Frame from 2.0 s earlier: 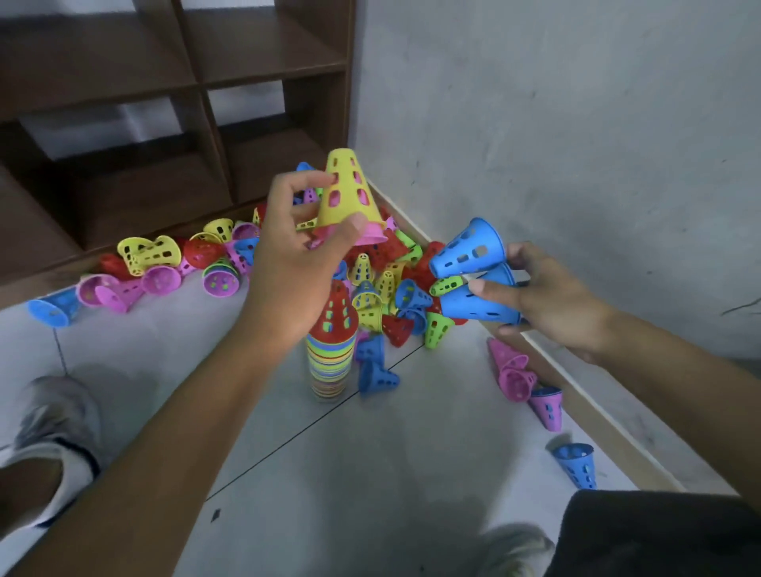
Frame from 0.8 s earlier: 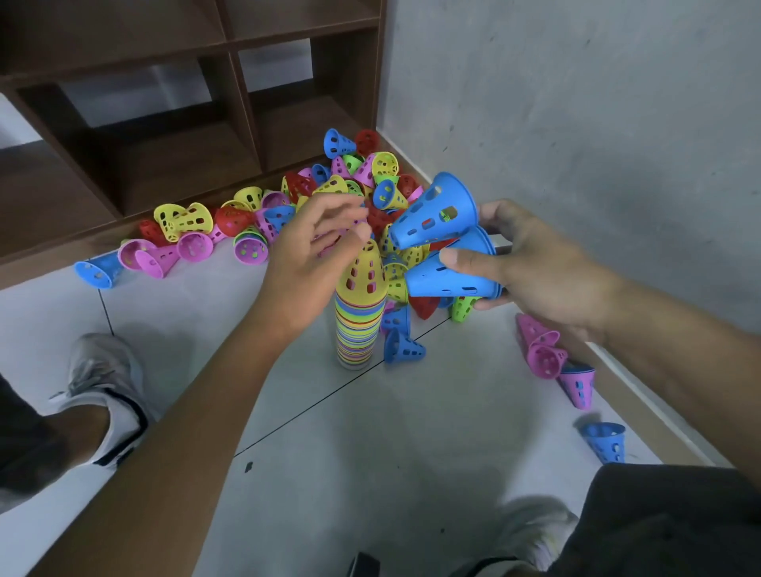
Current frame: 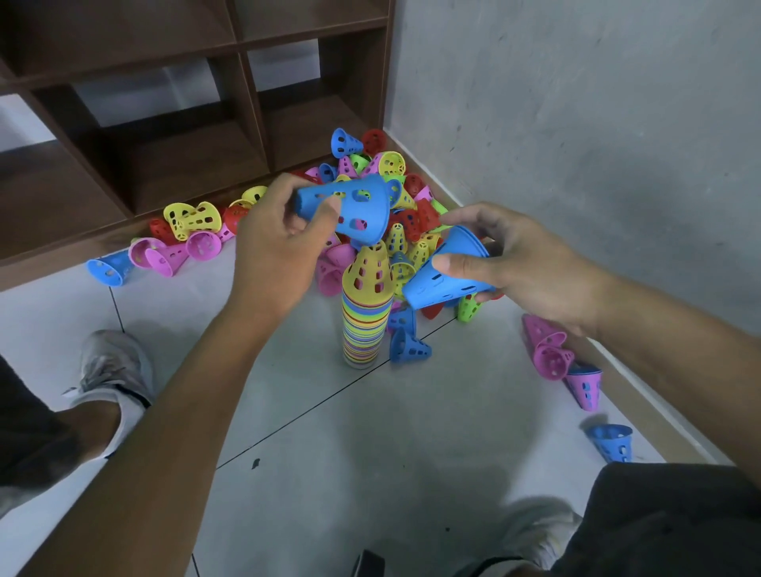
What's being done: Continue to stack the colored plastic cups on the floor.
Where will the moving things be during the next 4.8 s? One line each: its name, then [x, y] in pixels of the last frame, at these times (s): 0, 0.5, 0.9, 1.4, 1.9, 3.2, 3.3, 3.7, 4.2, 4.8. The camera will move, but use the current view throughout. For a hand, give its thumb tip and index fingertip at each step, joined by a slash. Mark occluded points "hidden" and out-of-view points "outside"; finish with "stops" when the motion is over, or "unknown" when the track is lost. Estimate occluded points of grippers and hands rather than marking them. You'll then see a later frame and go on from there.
blue perforated plastic cup: [348, 207] [372, 282] [372, 282] [372, 282] [372, 282] hidden hidden hidden hidden hidden
blue perforated plastic cup: [447, 272] [453, 264] [436, 247] [393, 223] [359, 225] hidden hidden hidden hidden hidden
blue perforated plastic cup: hidden hidden hidden [432, 267] [432, 257] [373, 257] [372, 270] stops
left hand: [334, 196]/[324, 202] [362, 234]/[354, 222] [423, 259]/[419, 217] [394, 233]/[382, 207] [360, 229]/[354, 204] [372, 253]/[363, 212] [366, 243]/[354, 207] [383, 206]/[385, 189] [499, 283]/[503, 275] [433, 352]/[426, 306]
right hand: [434, 258]/[436, 221] [448, 236]/[450, 223] [445, 207]/[432, 220] [443, 230]/[432, 245] [454, 251]/[450, 233] [439, 231]/[437, 220] [436, 233]/[437, 222] [480, 238]/[479, 226] [578, 318]/[586, 310] [531, 359]/[547, 317]

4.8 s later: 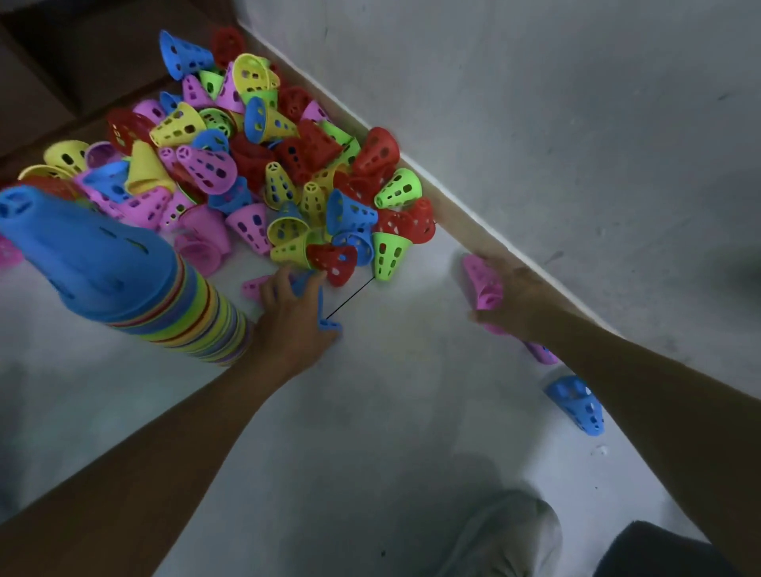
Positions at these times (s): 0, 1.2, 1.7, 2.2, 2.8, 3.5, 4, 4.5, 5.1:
blue perforated plastic cup: [326, 325] [347, 300] hidden outside outside outside outside outside hidden
blue perforated plastic cup: [304, 287] [335, 253] hidden outside outside hidden hidden hidden outside
pink perforated plastic cup: [480, 274] [455, 202] outside hidden hidden hidden hidden hidden hidden
pink perforated plastic cup: [491, 309] [440, 264] [360, 139] [130, 128] [157, 138] [179, 165] [178, 184] [173, 189] [149, 191]
pink perforated plastic cup: [257, 289] [325, 383] hidden hidden hidden hidden hidden hidden hidden
left hand: [339, 333]/[321, 273] [376, 325]/[342, 292] unknown
right hand: [468, 317]/[485, 256] [424, 245]/[420, 232] [296, 46]/[327, 29] outside [72, 76]/[106, 6] [100, 112]/[129, 40] [103, 142]/[127, 55] [98, 138]/[131, 52] [71, 141]/[92, 43]

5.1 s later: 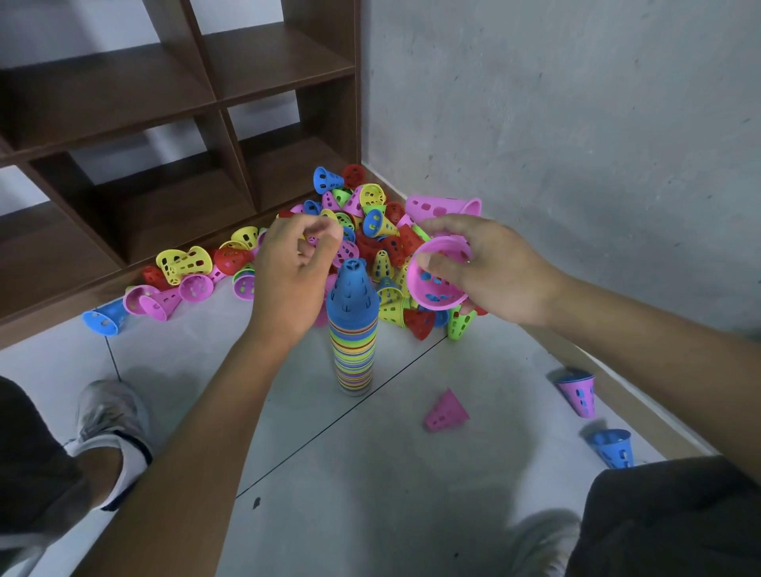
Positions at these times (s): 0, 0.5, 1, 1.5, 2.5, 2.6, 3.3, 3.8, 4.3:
pink perforated plastic cup: [444, 209] [374, 216] [328, 229] [346, 300] [346, 300] [346, 300] [346, 300] hidden hidden
pink perforated plastic cup: [440, 272] [414, 298] [423, 292] [427, 288] [377, 226] [355, 214] [348, 267] [349, 287] [349, 287]
left hand: [333, 226]/[333, 225] [358, 218]/[372, 241] [319, 224]/[321, 216] [337, 249]/[334, 220] [375, 244]/[361, 217] [356, 228]/[341, 206] [354, 260]/[335, 218] [354, 251]/[338, 224] [438, 285]/[437, 271]
right hand: [423, 255]/[420, 222] [381, 295]/[369, 243] [393, 282]/[382, 247] [398, 272]/[391, 242] [437, 195]/[411, 222] [434, 205]/[418, 229] [422, 222]/[415, 242] [419, 230]/[415, 250] [507, 289]/[506, 291]

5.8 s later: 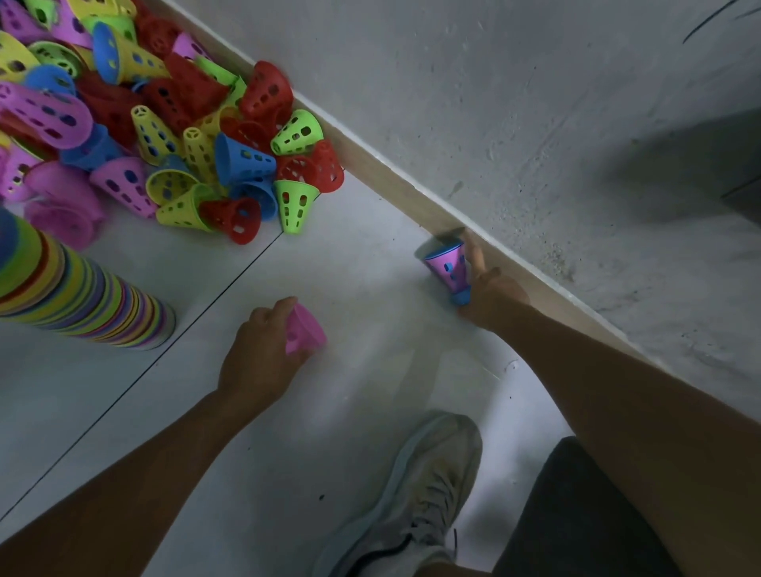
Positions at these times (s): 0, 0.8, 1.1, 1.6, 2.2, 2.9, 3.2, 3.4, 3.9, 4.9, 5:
pink perforated plastic cup: [303, 331] [274, 295] [215, 232] hidden hidden hidden hidden hidden hidden hidden hidden
pink cup with a blue cup nested inside: [448, 265] [389, 223] [333, 147] hidden hidden hidden hidden hidden hidden hidden hidden
blue perforated plastic cup: [464, 295] [408, 248] [367, 190] outside hidden hidden hidden hidden outside hidden hidden
left hand: [311, 354]/[290, 299] [295, 321]/[273, 255] [251, 274]/[220, 187] unknown
right hand: [463, 304]/[471, 232] [403, 251]/[423, 217] [359, 208]/[374, 168] outside unknown

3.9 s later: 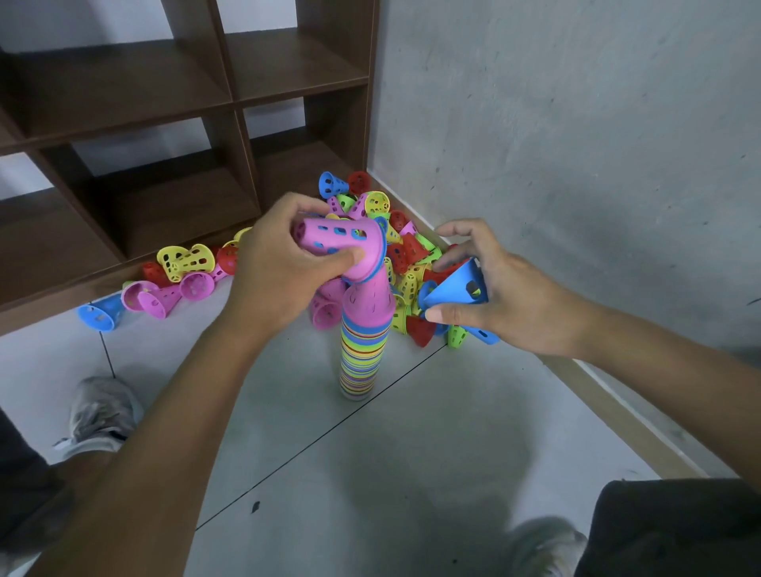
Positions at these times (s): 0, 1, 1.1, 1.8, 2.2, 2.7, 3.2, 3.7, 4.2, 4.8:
pink cup with a blue cup nested inside: [345, 244] hidden hidden [365, 310] [365, 310] hidden hidden hidden hidden hidden
blue perforated plastic cup: [459, 294] [445, 277] [443, 277] [328, 224] [372, 275] [370, 294] stops
left hand: [357, 255]/[330, 212] [452, 288]/[441, 255] [444, 284]/[434, 245] [368, 250]/[326, 199] [379, 280]/[362, 200] [339, 250]/[336, 233] [337, 281]/[334, 278] [348, 262]/[347, 246] [352, 267]/[355, 232] [354, 266]/[355, 247]
right hand: [427, 313]/[437, 233] [417, 323]/[453, 170] [417, 328]/[448, 173] [425, 322]/[437, 202] [440, 317]/[444, 224] [455, 304]/[452, 287] [464, 294]/[465, 264] [431, 326]/[446, 276] [422, 319]/[428, 281] [431, 314]/[431, 281]

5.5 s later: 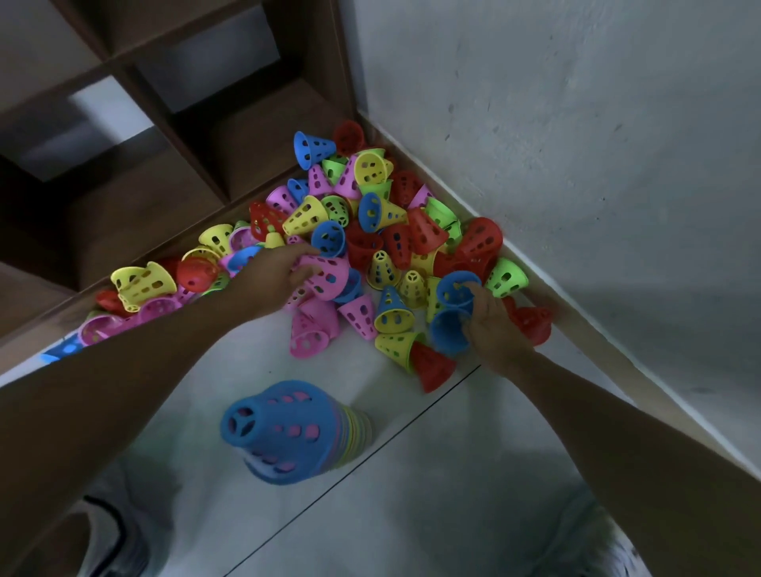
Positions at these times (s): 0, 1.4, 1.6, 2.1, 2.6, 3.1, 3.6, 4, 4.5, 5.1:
pink perforated plastic cup: [325, 276] [12, 533] [152, 475] [174, 535] [174, 535] [174, 535] [174, 535] hidden hidden hidden
blue perforated plastic cup: [459, 292] [421, 100] [339, 155] [215, 201] [91, 159] outside [135, 411] [178, 529] stops
blue perforated plastic cup: [449, 331] [399, 203] [346, 250] [272, 302] [199, 320] [235, 285] [299, 243] [285, 242] [105, 199] [118, 381]
green perforated plastic cup: hidden [470, 341] [439, 384] [377, 441] [338, 486] [362, 454] [407, 398] [395, 405] [389, 417] [393, 430]
red perforated plastic cup: hidden hidden hidden [293, 395] [224, 430] [250, 392] [297, 364] [285, 369] [268, 352] [263, 352]
left hand: [314, 266]/[318, 251] [39, 461]/[87, 364] [176, 434]/[190, 354] [119, 397]/[182, 190] [73, 245]/[157, 240] outside/[15, 164] [111, 322]/[147, 298] [110, 403]/[203, 213] [39, 307]/[135, 201] [85, 356]/[118, 297]
right hand: [467, 322]/[466, 290] [469, 199]/[458, 169] [390, 223]/[399, 198] [292, 260]/[310, 224] [265, 258]/[235, 233] [318, 274]/[262, 217] [384, 252]/[338, 204] [369, 249]/[318, 200] [340, 213]/[309, 187] [350, 219]/[315, 181]

